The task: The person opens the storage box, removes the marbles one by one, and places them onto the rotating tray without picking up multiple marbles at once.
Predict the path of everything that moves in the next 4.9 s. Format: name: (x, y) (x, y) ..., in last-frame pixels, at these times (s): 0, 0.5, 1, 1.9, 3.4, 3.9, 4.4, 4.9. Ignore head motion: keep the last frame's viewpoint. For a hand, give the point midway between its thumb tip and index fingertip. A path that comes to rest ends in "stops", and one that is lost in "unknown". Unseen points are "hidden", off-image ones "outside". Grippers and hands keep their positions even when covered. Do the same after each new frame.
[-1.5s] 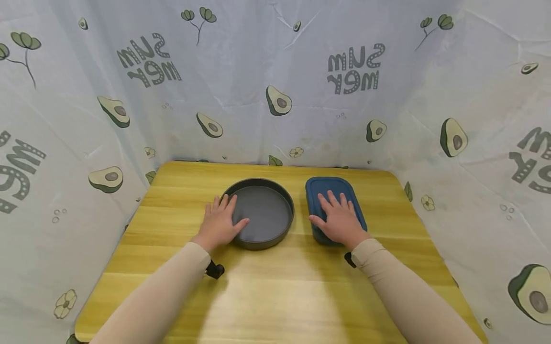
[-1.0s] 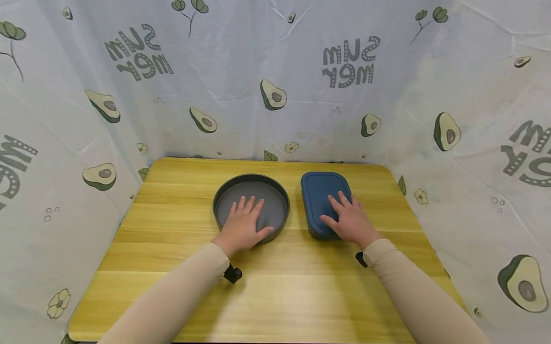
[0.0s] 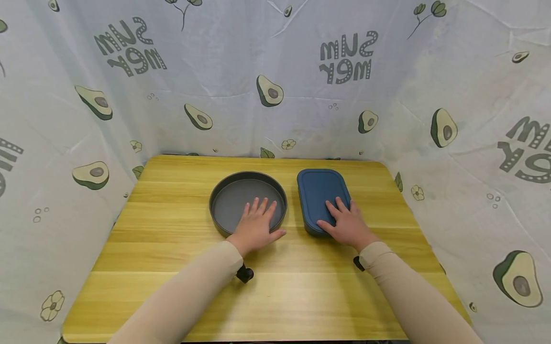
blue storage box: (317, 232) (309, 233) (305, 232) (299, 224) stops
right hand: (334, 214) (324, 213) (314, 220) (313, 229) (315, 227) stops

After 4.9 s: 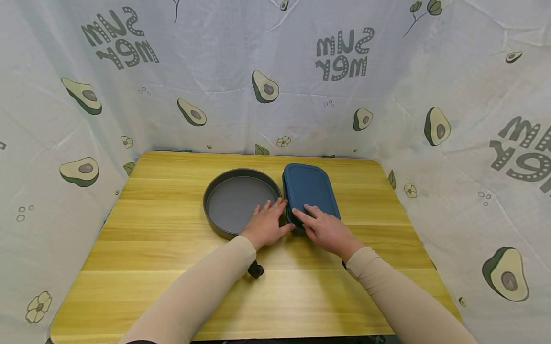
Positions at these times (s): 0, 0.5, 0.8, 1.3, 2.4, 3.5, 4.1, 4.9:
blue box lid: (311, 192) (312, 190) (313, 188) (316, 186) (326, 174) (340, 188) (344, 188) (350, 189)
right hand: (309, 221) (311, 219) (313, 216) (318, 212) (341, 196) (363, 201) (368, 204) (378, 205)

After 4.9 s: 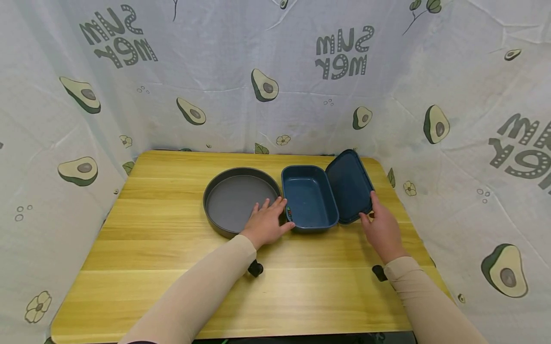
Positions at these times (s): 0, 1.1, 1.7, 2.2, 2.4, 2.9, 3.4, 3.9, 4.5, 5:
blue box lid: (350, 187) (357, 193) (357, 198) (357, 200) (356, 202) stops
right hand: (378, 204) (385, 216) (387, 221) (387, 225) (388, 227) (387, 230) (384, 232) (385, 234) (386, 234) (384, 228)

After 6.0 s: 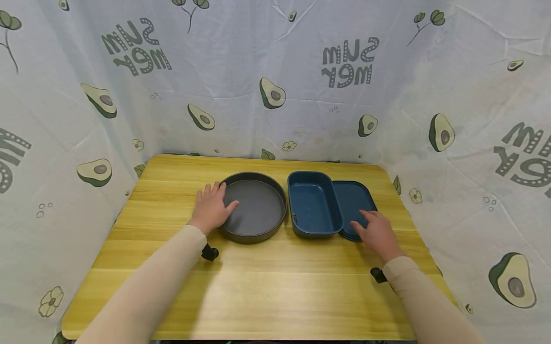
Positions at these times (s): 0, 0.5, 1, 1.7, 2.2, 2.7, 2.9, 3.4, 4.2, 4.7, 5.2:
dark glass marble: hidden hidden hidden hidden hidden hidden hidden (308, 227) (307, 216) (299, 210) (288, 204)
right hand: (367, 219) (348, 216) (330, 215) (319, 231) (318, 229) (324, 231) (322, 232) (319, 233) (317, 220) (308, 211) (297, 207)

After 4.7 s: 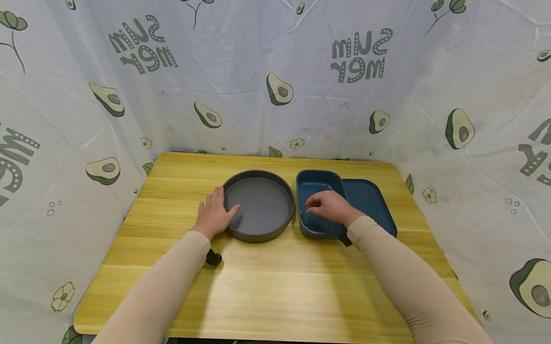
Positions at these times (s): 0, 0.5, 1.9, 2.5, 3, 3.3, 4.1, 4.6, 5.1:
dark glass marble: (307, 210) (295, 204) (265, 201) (263, 201) (256, 218) (256, 218) hidden hidden hidden
right hand: (316, 211) (304, 207) (274, 204) (273, 205) (277, 203) (291, 203) (324, 222) (331, 230) (328, 232)

